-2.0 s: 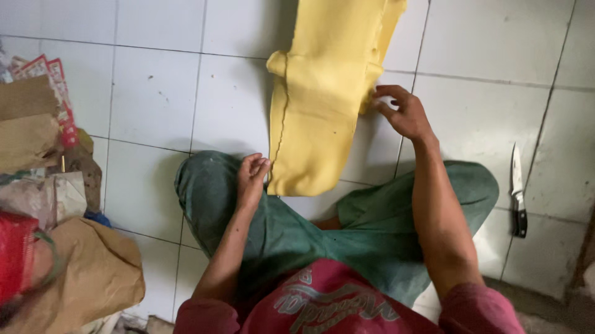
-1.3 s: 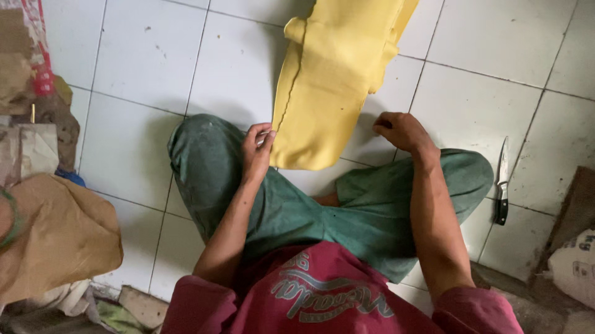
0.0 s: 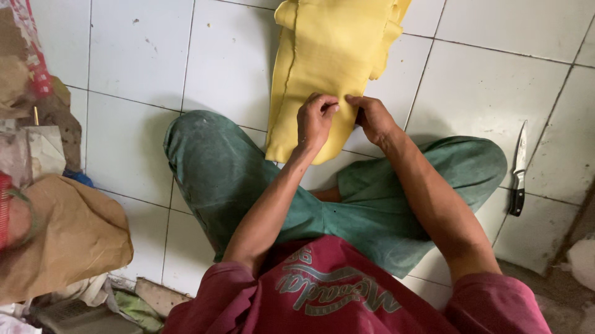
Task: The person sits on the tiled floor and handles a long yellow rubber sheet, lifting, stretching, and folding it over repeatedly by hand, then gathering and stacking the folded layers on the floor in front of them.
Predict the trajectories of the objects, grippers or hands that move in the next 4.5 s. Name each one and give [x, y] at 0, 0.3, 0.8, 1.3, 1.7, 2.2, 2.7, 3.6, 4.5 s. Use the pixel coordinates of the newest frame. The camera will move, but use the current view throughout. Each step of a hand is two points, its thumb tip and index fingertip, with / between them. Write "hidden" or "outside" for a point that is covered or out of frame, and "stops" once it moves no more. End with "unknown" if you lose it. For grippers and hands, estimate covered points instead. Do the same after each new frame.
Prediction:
long yellow sheet: [330, 65] [330, 63] [337, 50] [343, 31] [352, 29] [354, 18] [338, 68] [344, 51] [352, 35]
left hand: [338, 105]/[335, 100] [336, 100]/[334, 98] [135, 203]/[131, 203] [263, 61]/[254, 41] outside [277, 135]/[294, 116] [286, 164]/[291, 154] [306, 111]/[285, 95] [320, 28]/outside
right hand: [350, 96]/[342, 99] [350, 96]/[342, 100] [360, 87]/[358, 85] [401, 57]/[427, 42] outside [360, 141]/[346, 111] [349, 171]/[338, 153] [330, 127]/[330, 111] outside

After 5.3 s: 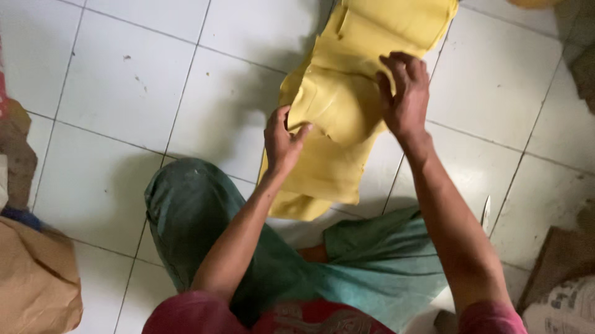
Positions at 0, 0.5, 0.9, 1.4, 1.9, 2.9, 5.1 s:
left hand: [310, 124]/[291, 107] [307, 123]/[293, 128] [303, 120]/[295, 126] [345, 12]/[349, 15] [223, 92]/[216, 86] [214, 36]/[212, 35] unknown
right hand: [381, 79]/[385, 61] [348, 142]/[347, 130] [361, 133]/[358, 122] [447, 17]/[444, 19] [388, 168]/[394, 151] [397, 152]/[406, 145] outside

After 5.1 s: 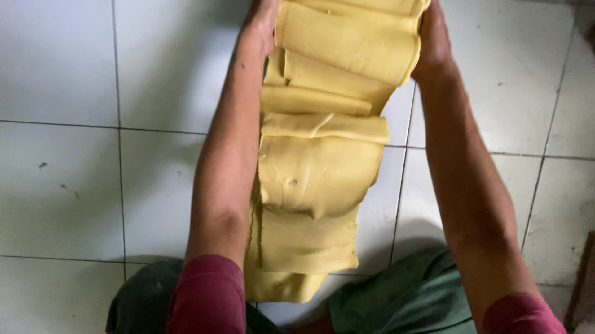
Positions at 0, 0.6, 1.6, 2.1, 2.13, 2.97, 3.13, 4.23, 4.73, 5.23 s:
long yellow sheet: [325, 144] [321, 137] [313, 157] [309, 229] [300, 240] [306, 182] [306, 183] [306, 239] [310, 180] [314, 165]
right hand: outside [413, 30]/outside [362, 25]/outside [446, 117]/outside [437, 155]/[466, 48] [328, 202]/[322, 202] [330, 199]/[329, 199] [399, 209]/[376, 197] [343, 218]/[320, 210] [340, 214]/[321, 202]

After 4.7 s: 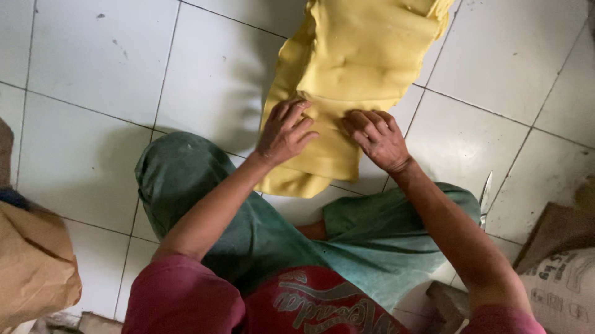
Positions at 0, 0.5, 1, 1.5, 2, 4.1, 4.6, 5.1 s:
long yellow sheet: [346, 88] [352, 77] [350, 76] [349, 81] [345, 80] [347, 84] stops
left hand: [313, 133]/[311, 119] [334, 132]/[325, 105] [318, 121]/[320, 108] [314, 117]/[319, 107] outside unknown
right hand: [360, 136]/[345, 120] [360, 128]/[348, 112] [359, 126]/[350, 112] [360, 128]/[348, 113] [423, 6]/outside [368, 53]/[376, 44] [367, 53]/[376, 44] [367, 59]/[372, 41]

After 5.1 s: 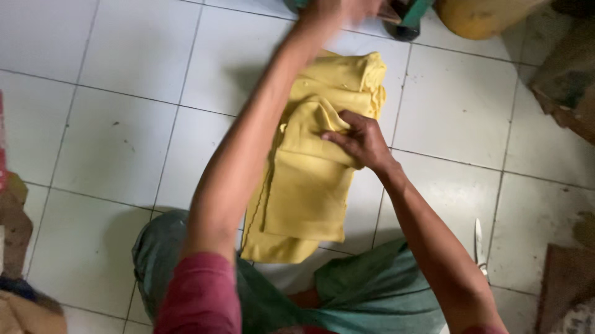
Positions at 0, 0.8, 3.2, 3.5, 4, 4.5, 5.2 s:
long yellow sheet: [314, 158] [319, 140] [333, 96] [334, 103] [335, 98] [336, 97] [337, 107]
right hand: [324, 136]/[327, 123] [380, 65]/[387, 58] outside [367, 98]/[368, 92] [380, 10]/outside [375, 62]/[380, 40] [381, 100]/[371, 94]

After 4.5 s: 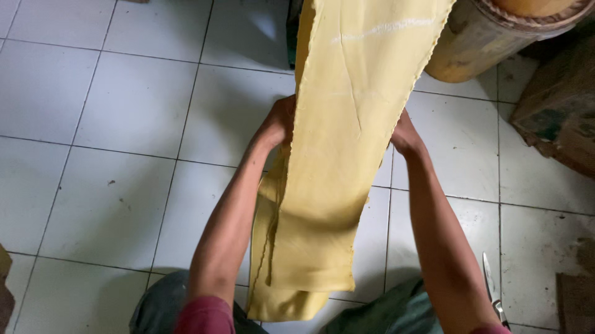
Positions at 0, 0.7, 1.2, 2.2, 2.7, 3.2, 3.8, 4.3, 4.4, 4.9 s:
long yellow sheet: [335, 148] [334, 154] [333, 161] [325, 187] [334, 185] [336, 181] [347, 170] [333, 199] [333, 216] [335, 196]
left hand: [312, 116]/[318, 109] [311, 105]/[313, 106] [296, 135]/[303, 113] [252, 164]/[250, 153] [292, 138]/[288, 122] [301, 161]/[303, 148] [278, 196]/[300, 199] [285, 238]/[296, 236] [286, 250]/[303, 259] [274, 217]/[257, 205]
right hand: [367, 115]/[369, 95] [375, 146]/[364, 140] [371, 168]/[368, 152] [398, 175]/[406, 164] [365, 147]/[374, 131] [346, 157]/[351, 139] [348, 228]/[347, 206] [353, 282]/[344, 258] [356, 299]/[345, 267] [385, 212]/[383, 205]

